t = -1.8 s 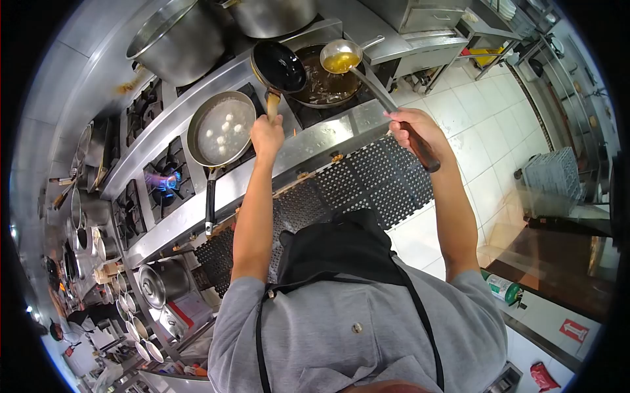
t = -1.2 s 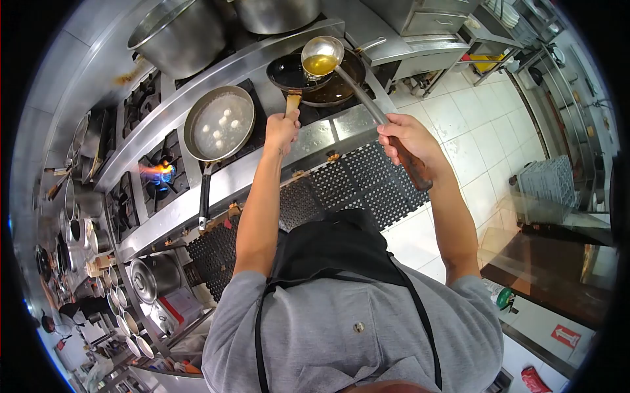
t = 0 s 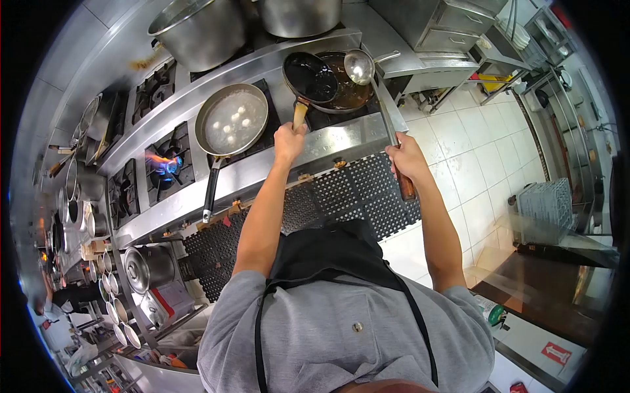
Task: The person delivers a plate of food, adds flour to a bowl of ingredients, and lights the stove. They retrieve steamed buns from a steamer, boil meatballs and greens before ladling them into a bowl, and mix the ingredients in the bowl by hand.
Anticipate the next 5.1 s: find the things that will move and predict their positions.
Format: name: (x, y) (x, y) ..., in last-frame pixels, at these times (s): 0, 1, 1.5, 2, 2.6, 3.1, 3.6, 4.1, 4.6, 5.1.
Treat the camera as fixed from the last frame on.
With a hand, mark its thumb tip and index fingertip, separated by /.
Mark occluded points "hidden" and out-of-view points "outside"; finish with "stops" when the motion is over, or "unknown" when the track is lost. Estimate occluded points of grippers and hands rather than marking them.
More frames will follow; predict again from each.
small black frying pan with wooden handle: (310, 79) (308, 59) (308, 77) (320, 78) (314, 78) (253, 93) (164, 163) (161, 176) (165, 173) (168, 170)
long steel ladle with wooden handle: (383, 110) (380, 111) (395, 105) (384, 105) (390, 97) (378, 115) (347, 138) (333, 146) (333, 146) (250, 146)
left hand: (303, 125)/(297, 132) (293, 116)/(285, 114) (305, 119)/(300, 129) (314, 118)/(311, 132) (304, 125)/(304, 136) (230, 162)/(233, 173) (159, 221)/(165, 229) (159, 218)/(164, 223) (159, 216)/(167, 217) (189, 277)/(198, 281)
right hand: (388, 148)/(391, 147) (384, 141)/(389, 135) (415, 130)/(417, 134) (398, 141)/(397, 140) (406, 127)/(402, 127) (378, 160)/(382, 140) (320, 196)/(331, 175) (295, 208)/(307, 190) (295, 200)/(309, 186) (215, 218)/(216, 204)

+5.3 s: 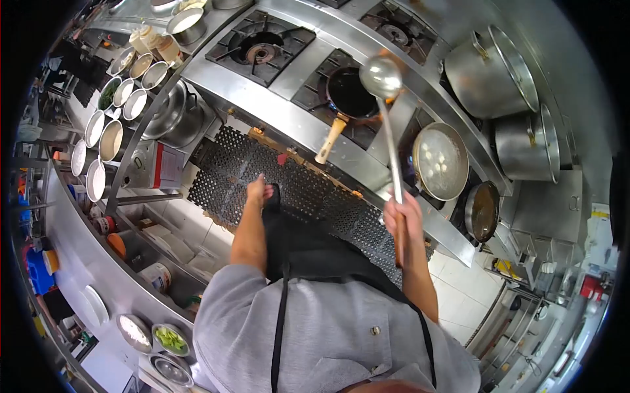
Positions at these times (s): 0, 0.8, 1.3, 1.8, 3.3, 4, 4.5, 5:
long steel ladle with wooden handle: (392, 152) (268, 80) (283, 39) stops
left hand: (262, 174)/(267, 182) (252, 137)/(260, 139) (283, 144)/(286, 146) (284, 145)/(285, 147) (265, 79)/(269, 83) (422, 319)/(419, 310) outside outside
right hand: (397, 204)/(389, 190) (254, 103)/(264, 91) (263, 180)/(263, 166) (269, 186)/(271, 173) (356, 232)/(358, 230) (366, 362)/(364, 362) outside outside

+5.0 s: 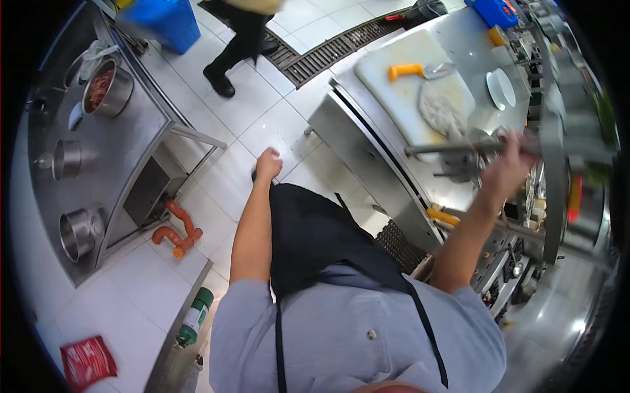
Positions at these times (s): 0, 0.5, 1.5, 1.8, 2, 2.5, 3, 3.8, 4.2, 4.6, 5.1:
white plate: hidden (378, 48) (352, 23) (262, 64) (268, 149) (340, 276) (380, 376) outside outside outside outside
left hand: (281, 158)/(276, 160) (345, 60)/(340, 62) (332, 22)/(330, 15) (254, 62)/(258, 49) (265, 138)/(275, 128) (349, 263)/(357, 257) (384, 367)/(388, 361) outside outside outside outside
right hand: (511, 131)/(522, 132) (517, 116)/(513, 118) (516, 115)/(528, 129) (366, 207)/(388, 196) (364, 308)/(362, 305) (304, 372)/(304, 371) outside outside outside outside outside

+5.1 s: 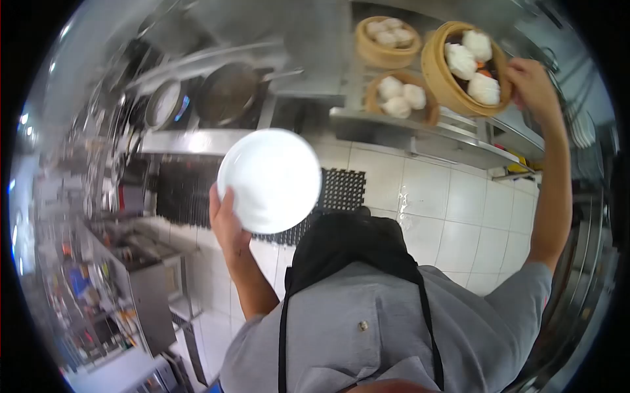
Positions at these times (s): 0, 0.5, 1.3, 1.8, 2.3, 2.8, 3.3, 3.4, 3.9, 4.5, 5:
white plate: (269, 181) (288, 208) (281, 182) (271, 201) (258, 212) (259, 194) (219, 281) (208, 301) (188, 366) outside outside
steel steamer drawer: (428, 138) (428, 138) (428, 138) (428, 138) (428, 138) (413, 120) (433, 48) (421, 47) hidden hidden hidden
bamboo basket of dumplings with carrot slices: (467, 69) (282, 207) (284, 181) (291, 192) (281, 204) (262, 194) (231, 267) (217, 287) (192, 364) outside outside
bamboo basket of three white dumplings: (402, 99) (402, 99) (426, 85) (298, 151) (272, 195) (249, 193) (226, 262) (214, 283) (193, 361) outside outside
left hand: (229, 190)/(226, 177) (242, 201)/(246, 188) (237, 178)/(245, 168) (235, 188)/(244, 178) (224, 200)/(233, 188) (214, 202)/(218, 190) (196, 292)/(195, 282) (192, 312)/(190, 304) (192, 381)/(187, 375) outside outside
right hand: (503, 68)/(503, 79) (324, 179)/(331, 175) (447, 81)/(453, 87) (297, 131)/(307, 124) (264, 189)/(267, 180) (421, 139)/(415, 137) (445, 45)/(441, 46) (438, 45)/(436, 48) (237, 277)/(241, 275) outside (154, 391)/(156, 391)

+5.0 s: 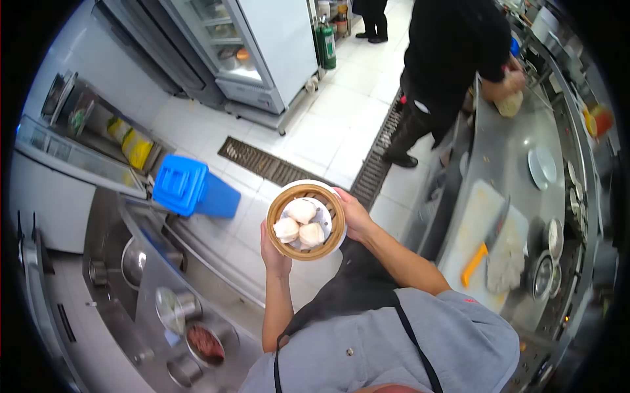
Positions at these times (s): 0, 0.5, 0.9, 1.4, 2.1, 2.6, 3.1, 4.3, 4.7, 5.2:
white plate: (307, 216) (308, 49) (333, 5) outside outside hidden hidden hidden hidden hidden
bamboo basket of dumplings with carrot slices: (306, 219) (312, 47) (335, 3) outside outside hidden hidden hidden hidden hidden
bamboo basket of three white dumplings: (305, 222) (314, 46) (336, 1) outside outside hidden hidden hidden hidden hidden
left hand: (265, 225)/(276, 214) (279, 127)/(278, 132) (267, 77)/(264, 80) (296, 43)/(295, 46) (322, 37)/(324, 42) (358, 57)/(363, 63) (423, 105)/(424, 109) (484, 370)/(480, 376) (488, 385)/(488, 385) (523, 379)/(521, 378)
right hand: (332, 194)/(323, 190) (327, 38)/(321, 38) (346, 0)/(345, 1) outside outside (318, 3)/(318, 6) (333, 63)/(328, 69) (382, 356)/(377, 358) outside outside

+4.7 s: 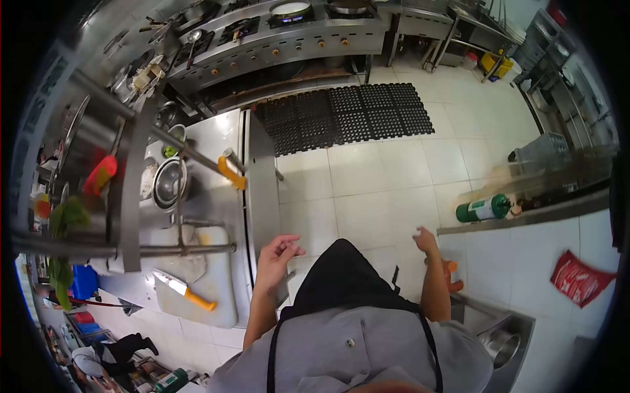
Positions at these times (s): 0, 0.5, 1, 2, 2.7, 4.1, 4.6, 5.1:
long steel ladle with wooden handle: (192, 50) (192, 50) (192, 50) (192, 50) (192, 52) outside outside outside
left hand: (296, 246)/(299, 239) (287, 102)/(290, 103) (225, 50)/(226, 53) (179, 72)/(178, 77) (186, 61)/(187, 66) (215, 2)/(215, 4) (229, 26)/(232, 31) (231, 59)/(235, 61)
right hand: (412, 236)/(418, 229) (386, 179)/(387, 181) (331, 67)/(333, 67) (274, 47)/(273, 47) (275, 47)/(272, 46) outside outside outside

